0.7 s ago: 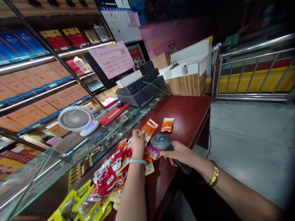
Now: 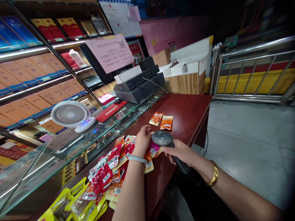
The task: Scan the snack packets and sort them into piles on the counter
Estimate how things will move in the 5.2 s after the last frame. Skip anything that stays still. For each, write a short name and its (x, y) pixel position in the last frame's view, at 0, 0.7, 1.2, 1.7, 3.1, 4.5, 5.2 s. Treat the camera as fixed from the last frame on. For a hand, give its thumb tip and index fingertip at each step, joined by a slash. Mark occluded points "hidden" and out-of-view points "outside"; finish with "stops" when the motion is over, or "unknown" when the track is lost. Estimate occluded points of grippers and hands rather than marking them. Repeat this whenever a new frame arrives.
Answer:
magenta snack packet: (154, 149) (142, 129) (145, 128) (153, 131) stops
orange snack packet: hidden (152, 151) (152, 151) (154, 152) (152, 126) (156, 124) (156, 124)
red and white snack packet: hidden hidden hidden hidden hidden (135, 139) (141, 135)
left hand: (153, 133)/(151, 127) (138, 126)/(138, 127) (143, 127)/(141, 125) (155, 145)/(155, 136) (148, 127)/(148, 124) (142, 134)/(138, 134) (144, 129)/(144, 130)

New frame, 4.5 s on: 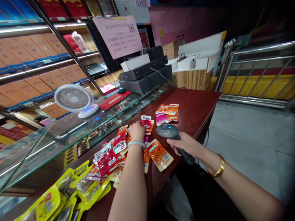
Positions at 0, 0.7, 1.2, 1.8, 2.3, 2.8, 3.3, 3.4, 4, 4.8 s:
gray handheld barcode scanner: (168, 131) (169, 131) (169, 131) (170, 130) (171, 129) (170, 130) (171, 130) (170, 130) (185, 135) (183, 138)
red and white snack packet: (146, 125) (155, 119) (168, 120) stops
orange snack packet: (151, 127) (151, 127) (151, 127) (155, 124) (155, 125) (160, 110) stops
orange snack packet: (160, 155) (160, 155) (160, 155) (160, 155) (160, 155) (160, 155) (160, 155) (160, 155) (164, 141) (161, 133)
left hand: (146, 125)/(142, 124) (149, 120)/(149, 121) (150, 122)/(146, 119) (153, 129)/(149, 123) (154, 128)/(150, 124) unknown
right hand: (167, 140)/(170, 144) (167, 140)/(171, 143) (167, 140)/(170, 143) (167, 139)/(171, 142) (168, 138)/(173, 142) (168, 138)/(172, 143) (168, 138)/(172, 143) (168, 139)/(172, 143) (181, 147)/(186, 150) (180, 151)/(185, 152)

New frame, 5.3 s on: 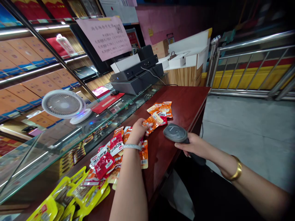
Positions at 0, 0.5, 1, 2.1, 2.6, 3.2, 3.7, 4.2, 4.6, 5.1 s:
gray handheld barcode scanner: (176, 133) (176, 132) (168, 143) (175, 152) (175, 159) (172, 120) (161, 132) (160, 133) (156, 125) (162, 122)
orange snack packet: (153, 122) (157, 115) (153, 121) stops
orange snack packet: (144, 155) (144, 155) (144, 155) (153, 166) (144, 148) (157, 111) stops
red and white snack packet: hidden hidden hidden hidden hidden hidden hidden (122, 131) (136, 127) (146, 111)
left hand: (154, 125)/(149, 124) (153, 121)/(150, 114) (140, 153)/(133, 152) (155, 174)/(146, 172) (141, 156)/(137, 149) (159, 116)/(154, 111) (126, 137)/(108, 137) (129, 141)/(119, 129) (145, 137)/(136, 130) (153, 120)/(148, 113)
right hand: (174, 145)/(176, 145) (173, 144)/(178, 145) (168, 157)/(169, 154) (177, 168)/(176, 165) (180, 179)/(177, 173) (170, 130)/(178, 133) (161, 144)/(168, 144) (160, 145)/(166, 144) (155, 136)/(161, 136) (161, 132)/(166, 132)

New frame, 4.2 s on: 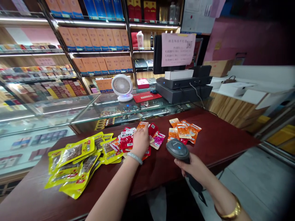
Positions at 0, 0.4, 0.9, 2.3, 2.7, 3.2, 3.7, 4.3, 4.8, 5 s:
gray handheld barcode scanner: (178, 150) (179, 142) (185, 143) (177, 151) (180, 149) (188, 148) (184, 151) (181, 152) (177, 149) (181, 147)
red and white snack packet: (153, 130) (163, 134) (176, 125) (189, 129) stops
orange snack packet: hidden (146, 131) (146, 131) (161, 135) (169, 130) (203, 123) stops
orange snack packet: hidden hidden hidden hidden hidden (151, 132) (154, 131) (157, 129) (169, 131) (175, 128)
left hand: (149, 137)/(147, 123) (162, 143)/(158, 133) (176, 133)/(174, 125) (156, 132)/(150, 125) (162, 129)/(156, 124) (181, 123)/(178, 119) (152, 136)/(146, 133) (154, 128)/(152, 127) (162, 129)/(162, 128) (171, 126)/(170, 125)
right hand: (173, 159)/(178, 161) (174, 150)/(178, 153) (180, 150)/(183, 153) (172, 161)/(175, 161) (175, 157)/(178, 158) (182, 155)/(186, 157) (179, 159)/(182, 160) (177, 161)/(179, 161) (173, 158)/(176, 159) (177, 155)/(180, 155)

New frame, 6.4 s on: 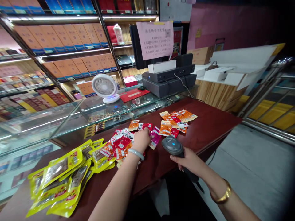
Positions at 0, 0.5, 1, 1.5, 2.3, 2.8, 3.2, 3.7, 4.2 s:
gray handheld barcode scanner: (173, 147) (164, 149) (170, 144) (174, 143) (168, 131) (172, 131) (176, 131) (174, 137) (169, 141)
magenta snack packet: (154, 138) (153, 131) (170, 115) (174, 119) (174, 119) (174, 119) hidden hidden hidden
red and white snack packet: (145, 127) (145, 127) (145, 127) (148, 126) (155, 122) (164, 116) (174, 116) (176, 119) (176, 119)
red and white snack packet: hidden hidden hidden hidden (147, 136) (147, 136) (147, 136) (148, 135) (152, 126)
left hand: (152, 136)/(149, 134) (147, 130)/(147, 130) (167, 116)/(164, 117) (149, 125)/(146, 123) (153, 123)/(152, 120) (164, 119)/(160, 117) (169, 119)/(168, 116) (146, 136)/(147, 129) (151, 123)/(150, 124)
right hand: (169, 157)/(173, 156) (161, 160)/(165, 159) (167, 153)/(170, 152) (170, 151)/(174, 151) (164, 139)/(168, 141) (168, 138)/(172, 142) (172, 138)/(176, 142) (170, 146)/(175, 148) (165, 150)/(169, 150)

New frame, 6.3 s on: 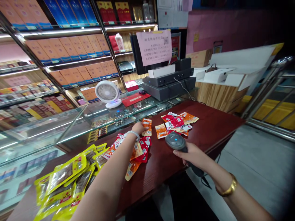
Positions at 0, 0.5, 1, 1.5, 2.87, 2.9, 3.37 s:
gray handheld barcode scanner: (176, 142) (171, 140) (179, 139) (181, 138) (171, 136) (171, 136) (178, 134)
small orange snack packet: (147, 127) (155, 123) (169, 121) (176, 116) stops
red and white snack packet: hidden hidden hidden hidden (156, 132) (156, 132) (167, 122)
left hand: (150, 129)/(146, 128) (157, 125)/(155, 126) (171, 120)/(167, 124) (163, 122)/(161, 123) (152, 126)/(153, 128) (152, 126)/(153, 128) (165, 116)/(163, 119)
right hand: (173, 152)/(175, 149) (169, 149)/(171, 148) (176, 148)/(178, 146) (177, 149)/(180, 148) (167, 144)/(173, 147) (168, 143)/(173, 147) (175, 142)/(179, 143)

